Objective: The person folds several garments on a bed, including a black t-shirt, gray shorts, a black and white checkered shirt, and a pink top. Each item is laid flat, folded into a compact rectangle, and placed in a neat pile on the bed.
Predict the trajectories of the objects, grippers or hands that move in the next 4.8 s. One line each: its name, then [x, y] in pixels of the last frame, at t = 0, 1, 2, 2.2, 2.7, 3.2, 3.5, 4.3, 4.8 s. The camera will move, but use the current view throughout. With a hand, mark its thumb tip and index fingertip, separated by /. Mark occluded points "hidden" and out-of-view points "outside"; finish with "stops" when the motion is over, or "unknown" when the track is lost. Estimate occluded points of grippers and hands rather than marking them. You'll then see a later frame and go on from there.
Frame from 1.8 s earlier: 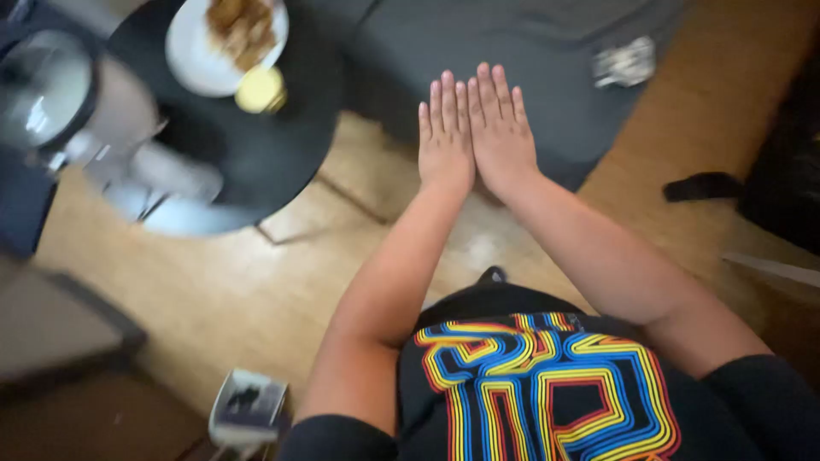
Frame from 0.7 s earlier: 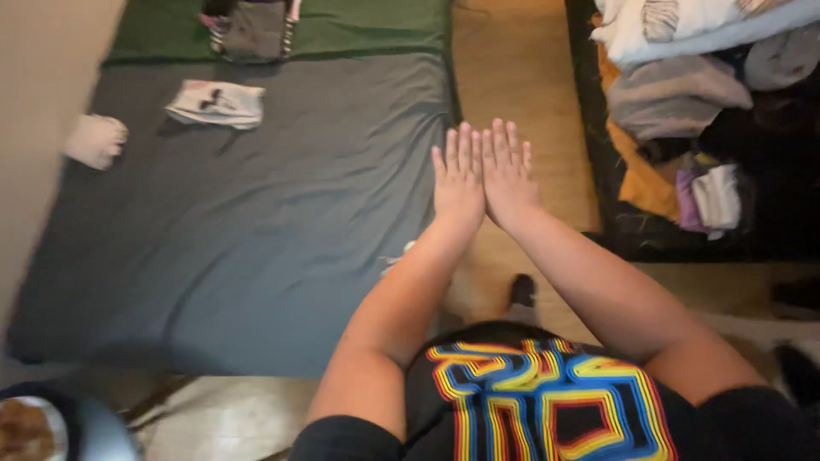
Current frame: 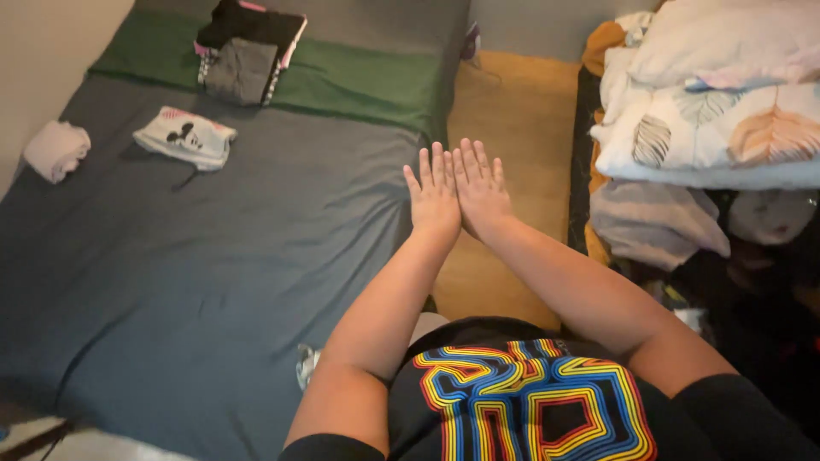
black t-shirt: [256, 27] [256, 27] [256, 27] [256, 27] [256, 27] [261, 37] outside outside outside
left hand: [444, 190]/[448, 156] [398, 28]/[396, 9] [340, 34]/[329, 21] [337, 57]/[322, 48] [333, 66]/[309, 61] [334, 81]/[310, 86] [283, 49]/[307, 74] outside outside
right hand: [464, 185]/[453, 153] [415, 20]/[405, 3] [353, 13]/[332, 4] [342, 34]/[323, 32] [308, 57]/[291, 60] [297, 58]/[295, 60] [331, 7]/[323, 26] outside outside

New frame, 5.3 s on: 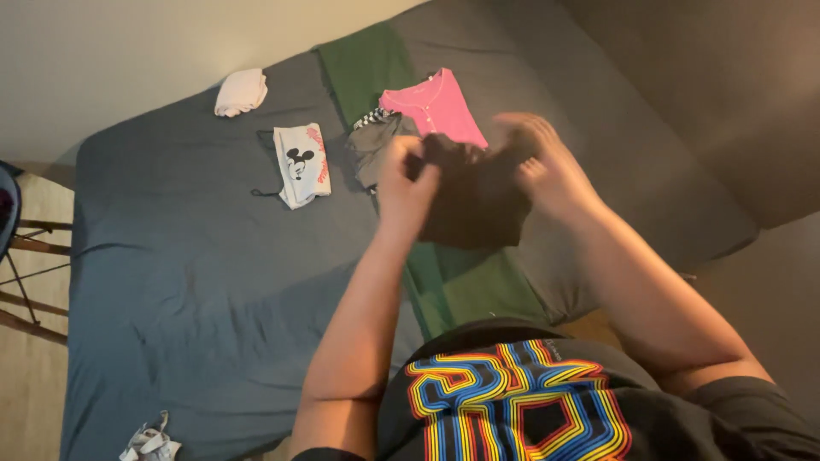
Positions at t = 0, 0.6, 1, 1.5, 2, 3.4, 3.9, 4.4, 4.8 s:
black t-shirt: [474, 195] [481, 191] [491, 205] [475, 228] [441, 213] [399, 243] [401, 244] [392, 222] [395, 237]
left hand: [433, 167]/[423, 160] [400, 161]/[396, 140] [485, 176]/[464, 155] [458, 184]/[465, 166] [369, 207]/[383, 194] [411, 334]/[415, 324] [423, 321]/[431, 310] [403, 257]/[398, 242] [426, 310]/[430, 295]
right hand: [517, 171]/[505, 125] [575, 148]/[557, 105] [496, 141]/[510, 139] [462, 202]/[473, 180] [483, 187]/[491, 168] [488, 309]/[478, 281] [498, 301]/[497, 298] [469, 232]/[481, 225] [494, 239]/[501, 234]

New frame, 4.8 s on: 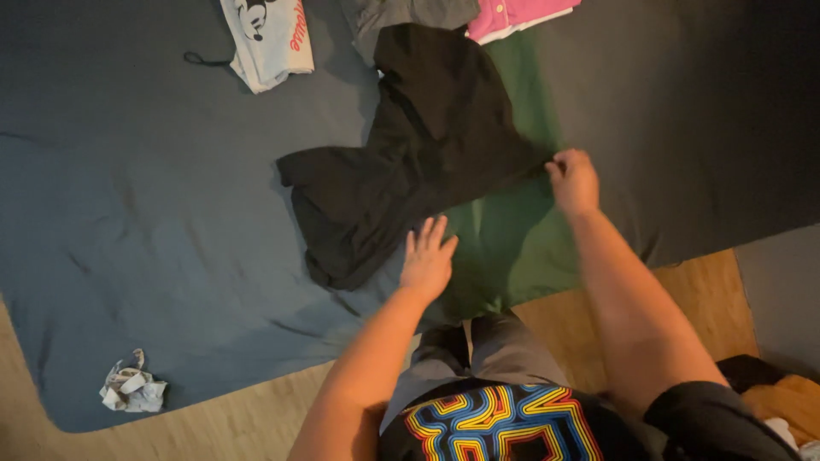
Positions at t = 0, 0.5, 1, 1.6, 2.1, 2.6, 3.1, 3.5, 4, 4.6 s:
black t-shirt: [413, 156] [411, 160] [401, 154] [388, 165] [397, 149] [384, 155] [373, 156] [382, 159] [389, 153] [393, 151]
left hand: [447, 260]/[453, 240] [394, 259]/[385, 223] [352, 212]/[345, 199] [273, 163]/[269, 159] [353, 280]/[345, 247] [339, 261]/[325, 237] [239, 240]/[209, 244] [345, 268]/[323, 233] [285, 242]/[273, 237] [297, 245]/[290, 235]
right hand: [547, 168]/[557, 162] [475, 226]/[471, 215] [432, 176]/[428, 163] [455, 42]/[441, 37] [396, 244]/[373, 216] [355, 252]/[341, 237] [356, 263]/[358, 252] [350, 254]/[335, 245] [406, 199]/[398, 180] [498, 164]/[511, 151]

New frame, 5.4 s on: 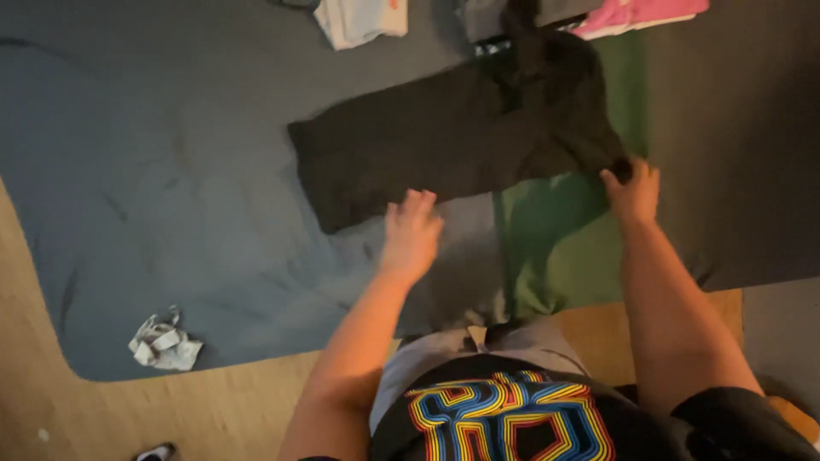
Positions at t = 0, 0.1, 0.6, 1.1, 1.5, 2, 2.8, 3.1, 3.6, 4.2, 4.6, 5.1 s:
black t-shirt: [461, 128] [454, 130] [476, 158] [501, 158] [502, 155] [494, 157] [492, 157] [490, 156] [496, 159] [471, 159] [500, 165] [485, 167]
left hand: [433, 235]/[438, 225] [459, 234]/[466, 219] [497, 255]/[500, 231] [550, 185]/[554, 166] [489, 145]/[483, 122] [408, 199]/[402, 178] [360, 214]/[332, 188] [344, 219]/[338, 216] [338, 236]/[325, 222] [560, 233]/[571, 215] [581, 231]/[580, 229] [549, 187]/[527, 183]
right hand: [601, 174]/[631, 160] [607, 168]/[628, 162] [625, 196]/[640, 183] [595, 88]/[587, 78] [619, 92]/[627, 66] [508, 199]/[497, 163] [476, 217]/[481, 200] [460, 234]/[458, 219] [477, 254]/[484, 244] [627, 194]/[641, 189] [651, 207]/[667, 198] [621, 151]/[622, 150]

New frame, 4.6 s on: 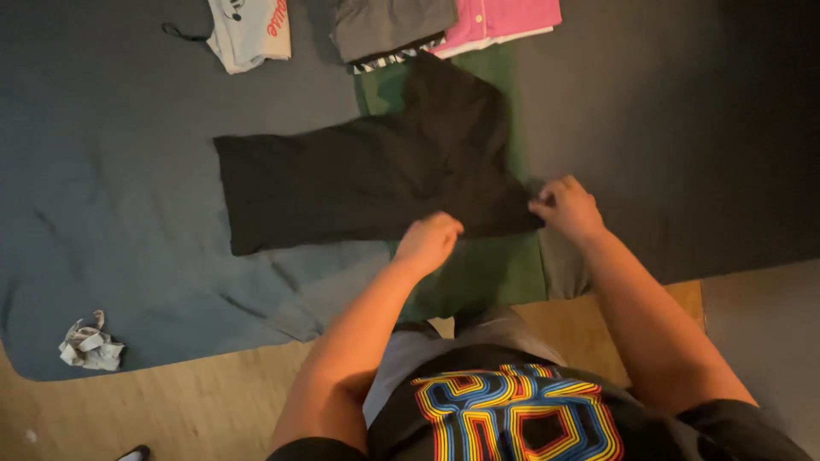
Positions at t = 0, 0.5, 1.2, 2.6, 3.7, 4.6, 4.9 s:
black t-shirt: [391, 175] [385, 177] [384, 185] [392, 191] [392, 201] [390, 198] [400, 202]
left hand: [453, 236]/[457, 234] [441, 195]/[425, 191] [439, 192]/[443, 186] [420, 133]/[406, 125] [372, 191]/[380, 192] [269, 240]/[254, 226] [251, 197]/[235, 189]
right hand: [534, 210]/[550, 202] [503, 158]/[504, 157] [496, 180]/[501, 167] [492, 93]/[499, 88] [408, 204]/[410, 204] [363, 232]/[367, 223] [380, 188]/[386, 173]

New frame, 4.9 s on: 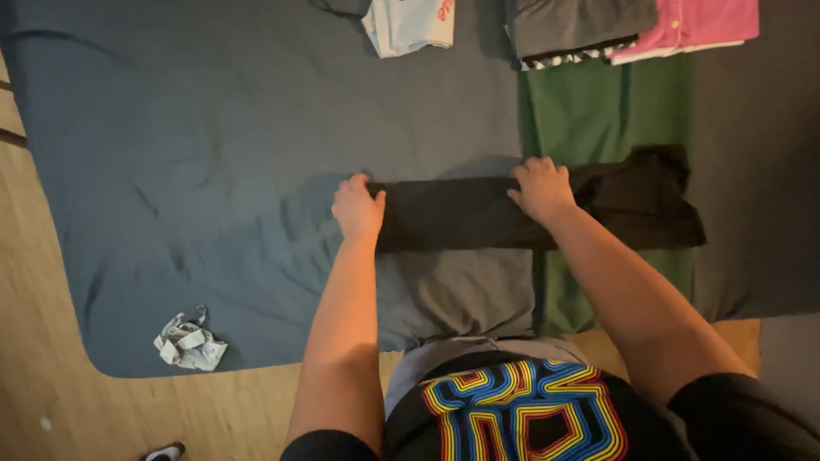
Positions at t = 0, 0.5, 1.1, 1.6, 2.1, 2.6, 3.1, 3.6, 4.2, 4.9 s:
black t-shirt: [536, 210] [521, 202] [526, 201] [517, 198] [537, 196] [526, 198] [529, 201] [517, 199] [572, 203] [629, 203]
left hand: [381, 194]/[363, 183] [372, 192]/[359, 197] [554, 222]/[557, 209] [600, 222]/[600, 211] [613, 219]/[625, 186] [580, 194]/[580, 182] [564, 219]/[562, 208] [368, 204]/[337, 197] [468, 224]/[456, 208] [581, 259]/[566, 218]
right hand: [514, 194]/[519, 178] [472, 224]/[470, 186] [617, 217]/[621, 202] [642, 144]/[643, 153] [664, 185]/[663, 171] [643, 198]/[637, 187] [645, 232]/[645, 213] [477, 266]/[473, 249] [515, 210]/[528, 178] [572, 216]/[573, 199]

